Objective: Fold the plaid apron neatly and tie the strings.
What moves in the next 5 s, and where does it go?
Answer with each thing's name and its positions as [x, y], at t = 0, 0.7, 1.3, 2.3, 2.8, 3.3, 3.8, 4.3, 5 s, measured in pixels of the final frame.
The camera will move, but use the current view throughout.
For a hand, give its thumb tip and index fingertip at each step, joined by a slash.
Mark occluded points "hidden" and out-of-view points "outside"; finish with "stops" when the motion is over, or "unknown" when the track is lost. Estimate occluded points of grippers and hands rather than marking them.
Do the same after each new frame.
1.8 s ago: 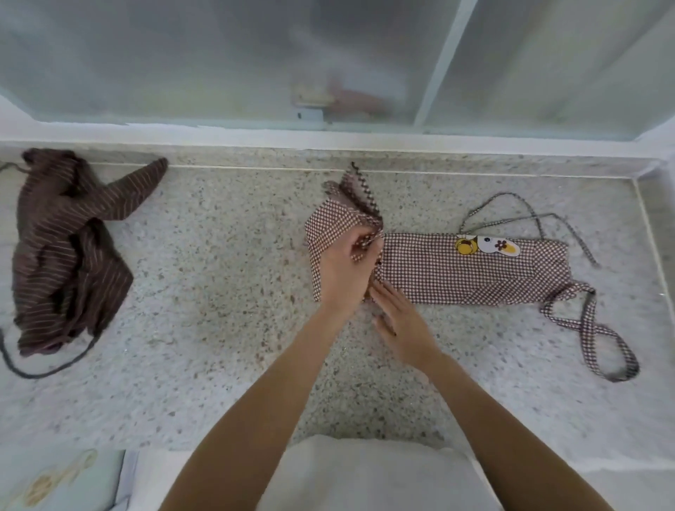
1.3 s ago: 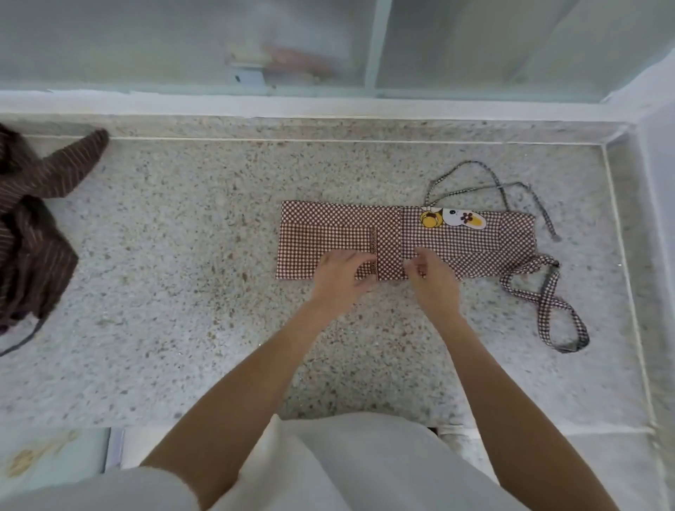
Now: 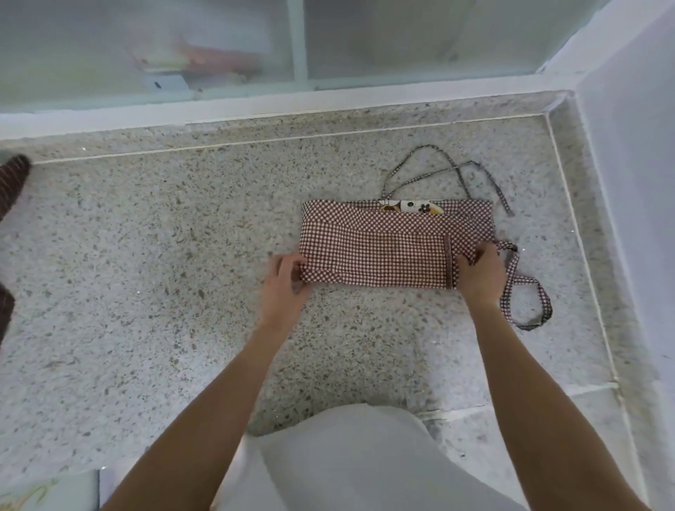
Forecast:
red and white plaid apron: [397, 244] [392, 243] [392, 245] [379, 251] [395, 214] [399, 217] [397, 216] [406, 196] [362, 284]
left hand: [315, 283]/[305, 260] [311, 293]/[319, 276] [305, 237]/[302, 230] [323, 295]/[327, 288] [383, 159]/[382, 159] [385, 164]/[381, 162] [358, 266]/[371, 216] [379, 200]/[370, 191] [336, 263]/[326, 250]
right hand: [463, 254]/[477, 248] [487, 237]/[495, 227] [387, 279]/[391, 269] [396, 304]/[398, 279] [424, 255]/[426, 249] [431, 251]/[434, 242] [414, 280]/[420, 247] [442, 189]/[444, 194] [398, 297]/[401, 302]

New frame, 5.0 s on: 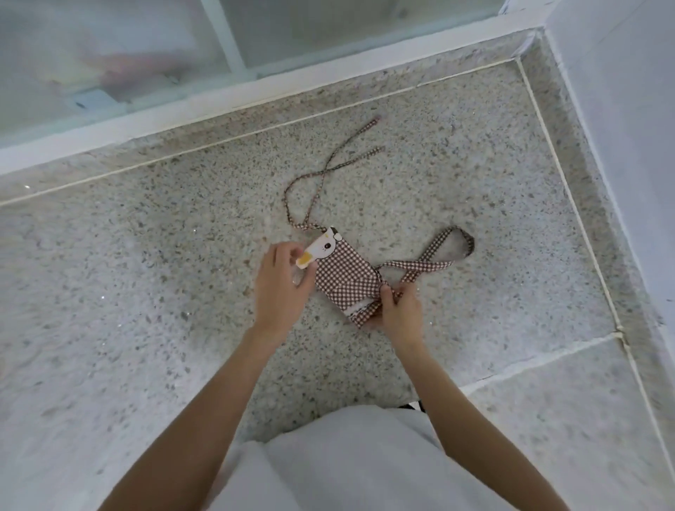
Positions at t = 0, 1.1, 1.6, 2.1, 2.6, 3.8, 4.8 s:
red and white plaid apron: [346, 278] [327, 264] [340, 274] [339, 291] [382, 225] [384, 273] [396, 263]
left hand: [314, 263]/[301, 251] [313, 288]/[310, 248] [326, 290]/[323, 263] [320, 301]/[324, 279] [347, 283]/[359, 265] [319, 298]/[320, 280] [379, 326]/[376, 300]
right hand: [386, 285]/[391, 288] [345, 282]/[346, 258] [362, 292]/[359, 262] [359, 302]/[356, 280] [405, 244]/[391, 251] [411, 263]/[408, 241] [436, 291]/[412, 240]

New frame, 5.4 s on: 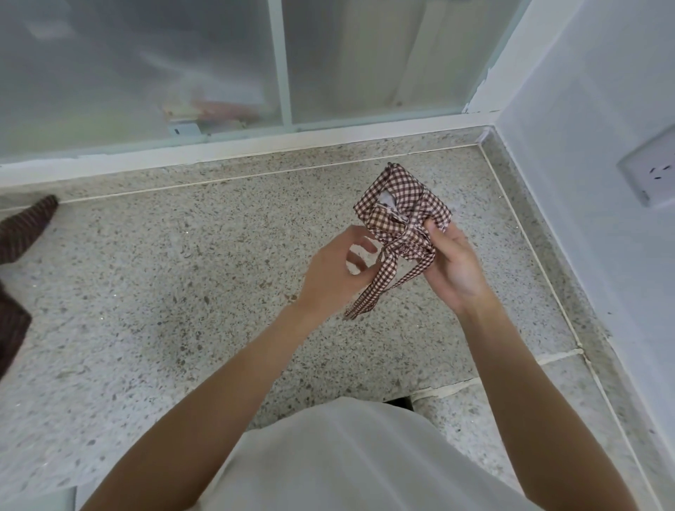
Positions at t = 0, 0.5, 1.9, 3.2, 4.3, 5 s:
red and white plaid apron: [402, 216] [387, 249] [333, 218] [337, 218] [333, 234] [331, 249]
left hand: [383, 265]/[378, 242] [343, 263]/[344, 270] [329, 232]/[331, 228] [349, 254]/[330, 247] [321, 246]/[325, 240] [317, 241]/[320, 236]
right hand: [420, 220]/[405, 209] [405, 239]/[395, 231] [342, 215]/[338, 207] [332, 236]/[328, 236] [332, 247]/[326, 246] [328, 237]/[322, 234]

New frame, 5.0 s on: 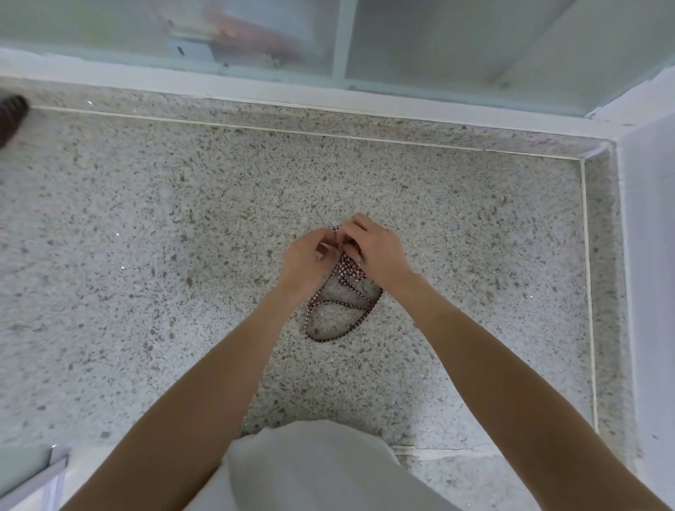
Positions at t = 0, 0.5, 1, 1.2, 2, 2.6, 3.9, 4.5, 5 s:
red and white plaid apron: [349, 263] [346, 260] [353, 260] [353, 260] [343, 258] [343, 266] [331, 265] [337, 269] [338, 270]
left hand: [335, 249]/[339, 243] [323, 236]/[329, 241] [307, 266]/[298, 271] [308, 267]/[305, 269] [323, 256]/[318, 258] [328, 234]/[328, 209] [327, 259]/[330, 262] [321, 275]/[327, 263] [326, 256]/[325, 253]
right hand: [350, 246]/[344, 241] [343, 252]/[343, 247] [375, 239]/[374, 240] [364, 228]/[372, 226] [341, 246]/[339, 248] [333, 249]/[338, 256] [333, 269]/[337, 263] [344, 283]/[350, 283] [343, 284]/[348, 283]

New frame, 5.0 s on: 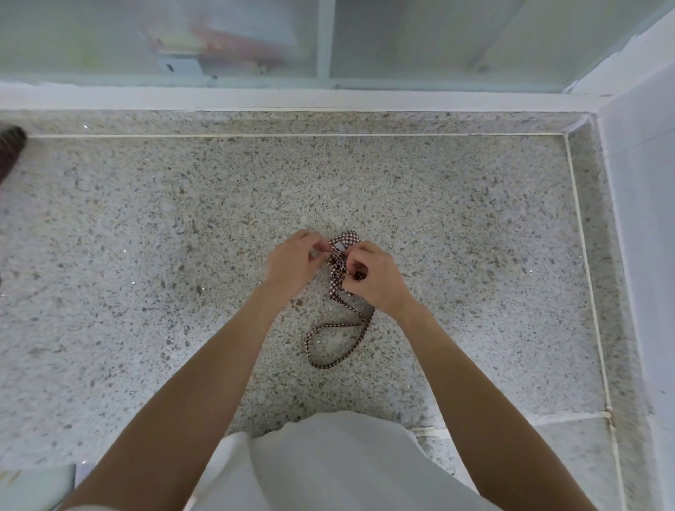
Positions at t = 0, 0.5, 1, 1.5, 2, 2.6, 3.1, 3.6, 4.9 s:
red and white plaid apron: [342, 263] [346, 271] [313, 259] [320, 264] [327, 277] [364, 351] outside outside outside
left hand: [329, 251]/[328, 249] [299, 248]/[298, 252] [290, 239]/[288, 224] [311, 256]/[306, 251] [301, 268]/[296, 258] [325, 415]/[333, 414] outside unknown
right hand: [348, 276]/[352, 274] [374, 276]/[372, 280] [314, 268]/[325, 265] [313, 276]/[335, 264] [351, 317]/[366, 278] [437, 414]/[417, 405] outside unknown

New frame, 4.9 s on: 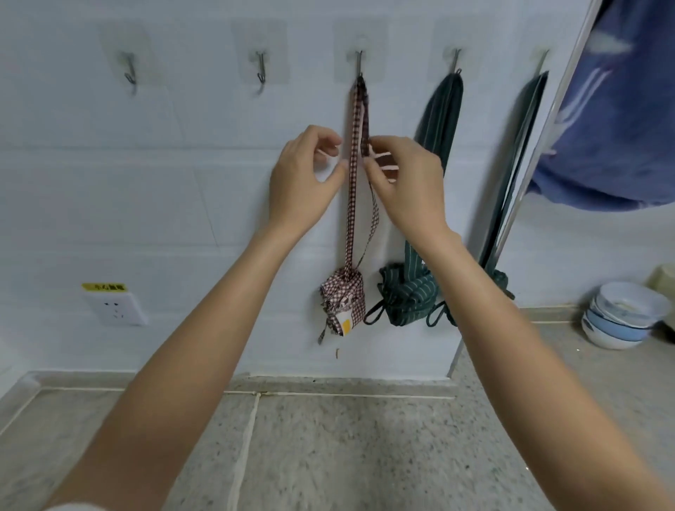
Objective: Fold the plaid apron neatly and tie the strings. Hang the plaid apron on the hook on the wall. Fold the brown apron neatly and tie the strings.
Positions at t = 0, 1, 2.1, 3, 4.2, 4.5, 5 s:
left hand: [345, 160]/[338, 143] [343, 305]/[342, 272] outside unknown
right hand: [367, 155]/[367, 140] [354, 304]/[356, 301] [232, 507]/[230, 497] unknown

